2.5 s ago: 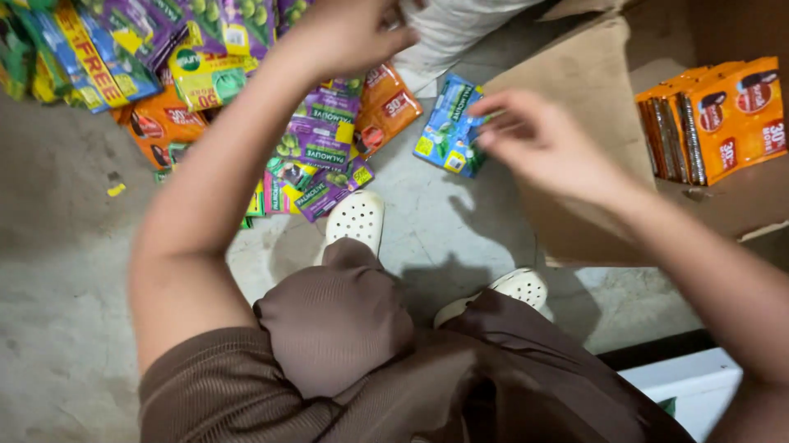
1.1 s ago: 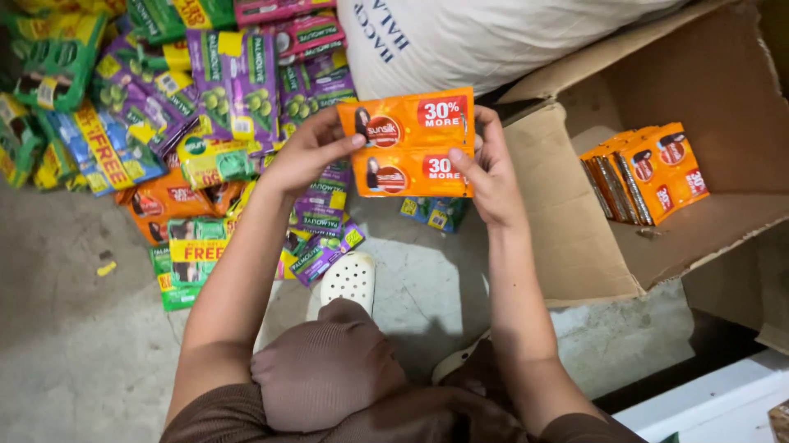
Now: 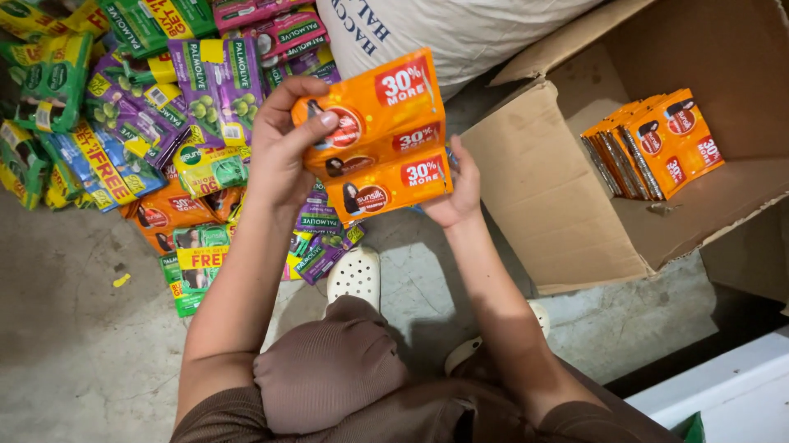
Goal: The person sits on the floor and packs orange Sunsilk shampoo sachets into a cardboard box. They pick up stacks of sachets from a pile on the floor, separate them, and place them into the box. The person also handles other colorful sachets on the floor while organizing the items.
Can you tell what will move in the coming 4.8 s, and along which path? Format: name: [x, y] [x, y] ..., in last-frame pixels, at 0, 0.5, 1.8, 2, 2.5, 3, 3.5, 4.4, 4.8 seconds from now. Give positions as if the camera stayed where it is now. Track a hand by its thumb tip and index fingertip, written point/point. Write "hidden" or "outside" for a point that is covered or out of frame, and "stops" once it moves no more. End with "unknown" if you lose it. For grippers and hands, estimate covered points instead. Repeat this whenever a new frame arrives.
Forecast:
orange Sunsilk sachet strip: [376, 135] [391, 174] [382, 149] [392, 160] [390, 163] [446, 148] [637, 124] [622, 127] [650, 129]
left hand: [335, 121]/[322, 93] [315, 216]/[306, 203] [346, 136]/[343, 95] [367, 193]/[374, 138] [355, 123]/[339, 104] [377, 123]/[384, 104] [620, 72]/[628, 58] [593, 134]/[585, 135] [626, 113]/[648, 79]
right hand: [449, 141]/[417, 132] [440, 150]/[417, 141] [422, 169]/[412, 141] [435, 165]/[430, 139] [434, 158]/[423, 131] [498, 118]/[480, 108] [665, 145]/[706, 122] [657, 124]/[679, 123] [678, 110]/[683, 93]

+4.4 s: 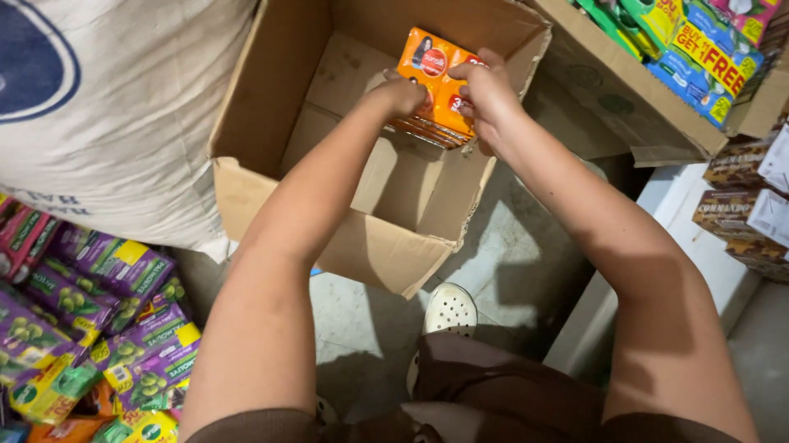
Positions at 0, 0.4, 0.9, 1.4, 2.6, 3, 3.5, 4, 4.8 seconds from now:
orange Sunsilk sachet strip: [440, 80] [424, 108] [460, 155] stops
orange Sunsilk sachet strip: [68, 431] [68, 431] [68, 431] [70, 410] [92, 341] [142, 326] outside outside outside
left hand: [425, 97]/[424, 98] [388, 111]/[383, 68] unknown
right hand: [455, 71]/[481, 49] [432, 77]/[429, 55] [325, 152]/[334, 157] [267, 261]/[236, 235] [234, 244]/[187, 229] [258, 253]/[216, 233] [236, 293]/[210, 233] [247, 329]/[234, 313] [218, 343]/[194, 319]

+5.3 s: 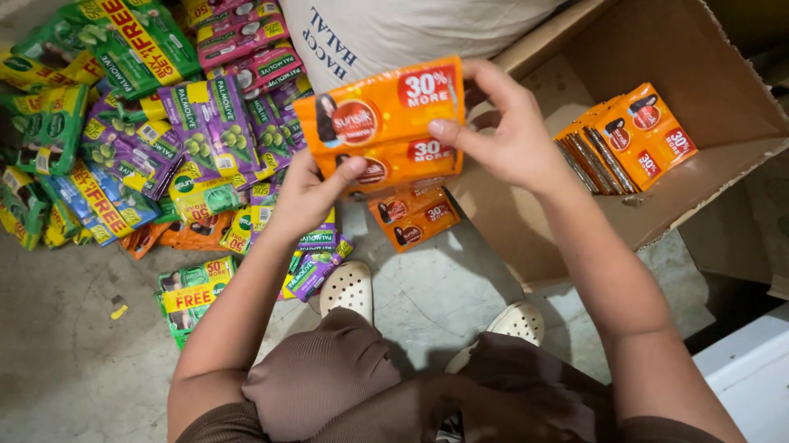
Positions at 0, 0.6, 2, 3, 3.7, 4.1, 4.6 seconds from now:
orange Sunsilk sachet strip: [385, 129] [344, 119] [392, 155] [341, 120] [380, 150] [375, 142] [389, 160]
left hand: [359, 162]/[366, 149] [270, 85]/[280, 67] [341, 160]/[357, 141] [274, 100]/[269, 79] [334, 151]/[336, 130] [331, 144]/[343, 126] [345, 162]/[348, 140]
right hand: [438, 124]/[445, 80] [415, 190]/[402, 170] [458, 160]/[441, 151] [428, 181]/[417, 173] [448, 146]/[471, 103] [435, 173]/[428, 144] [438, 158]/[455, 129]

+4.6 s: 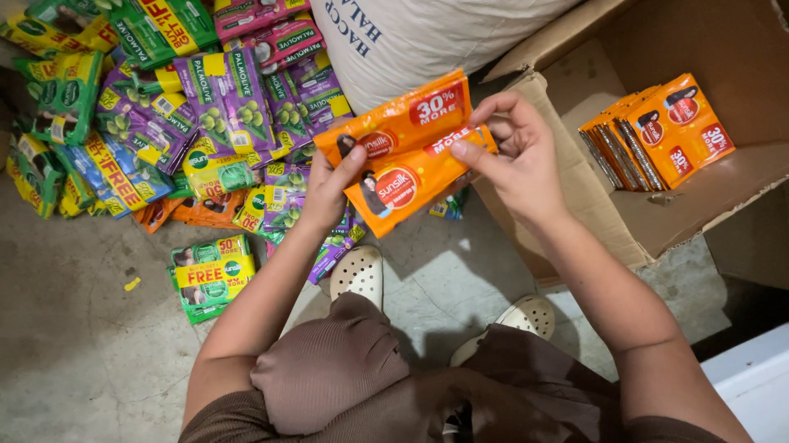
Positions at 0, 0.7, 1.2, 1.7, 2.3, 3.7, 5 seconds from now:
orange Sunsilk sachet strip: [404, 150] [411, 159] [420, 172] [450, 156] [719, 116] [651, 92] [592, 162]
orange Sunsilk sachet strip: [157, 214] [157, 214] [157, 214] [157, 214] [157, 214] [157, 214] [127, 173]
left hand: [359, 151]/[362, 128] [353, 146]/[375, 141] [353, 157]/[392, 146] [376, 130]/[386, 124] [568, 104]/[575, 62] [615, 115]/[616, 61] [99, 167]/[100, 170]
right hand: [456, 149]/[475, 120] [450, 152]/[464, 115] [458, 114]/[480, 104] [481, 120]/[470, 109] [642, 113]/[667, 86] [615, 134]/[614, 117] [471, 113]/[472, 96]

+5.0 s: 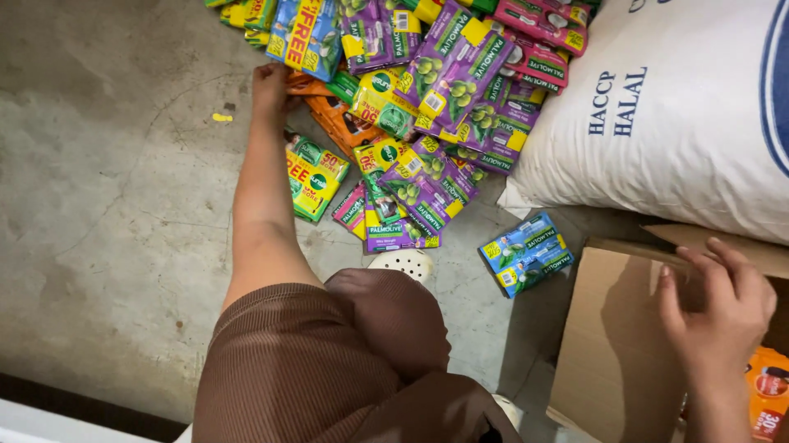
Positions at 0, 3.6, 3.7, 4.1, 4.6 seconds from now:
orange Sunsilk sachet strip: [306, 85] [479, 208] stops
blue sachet bundle with yellow FREE band: [303, 33] [303, 33] [303, 33] [297, 73] [280, 68]
left hand: [281, 60]/[277, 61] [612, 281]/[624, 276] [522, 142]/[539, 97] [285, 88]/[287, 99] [260, 80]/[207, 87]

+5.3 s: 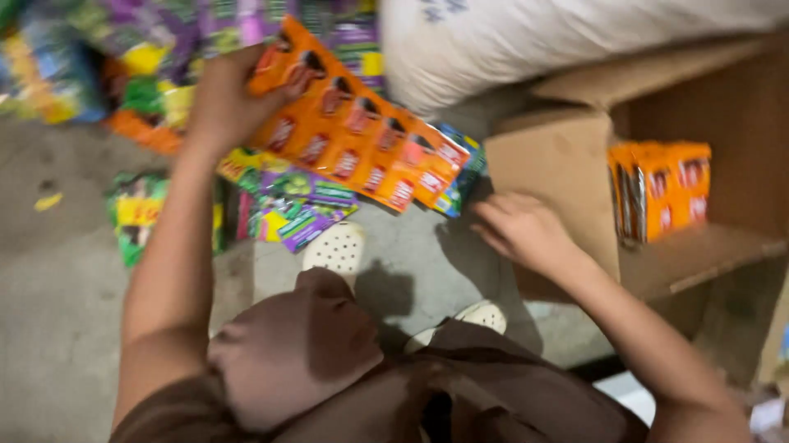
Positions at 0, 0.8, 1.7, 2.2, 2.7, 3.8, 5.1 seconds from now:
orange Sunsilk sachet strip: [345, 127] [337, 76] [333, 70] [349, 95] [311, 114] [353, 55] [450, 157]
left hand: [296, 91]/[278, 59] [359, 139]/[386, 106] [408, 156]/[396, 144] [361, 94]/[354, 97] outside [291, 30]/[288, 41] [457, 122]/[457, 106]
right hand: [477, 230]/[480, 211] [406, 156]/[415, 143] [412, 143]/[410, 134] [423, 160]/[427, 150] [460, 159]/[482, 160] [391, 155]/[400, 133] [481, 168]/[511, 114]

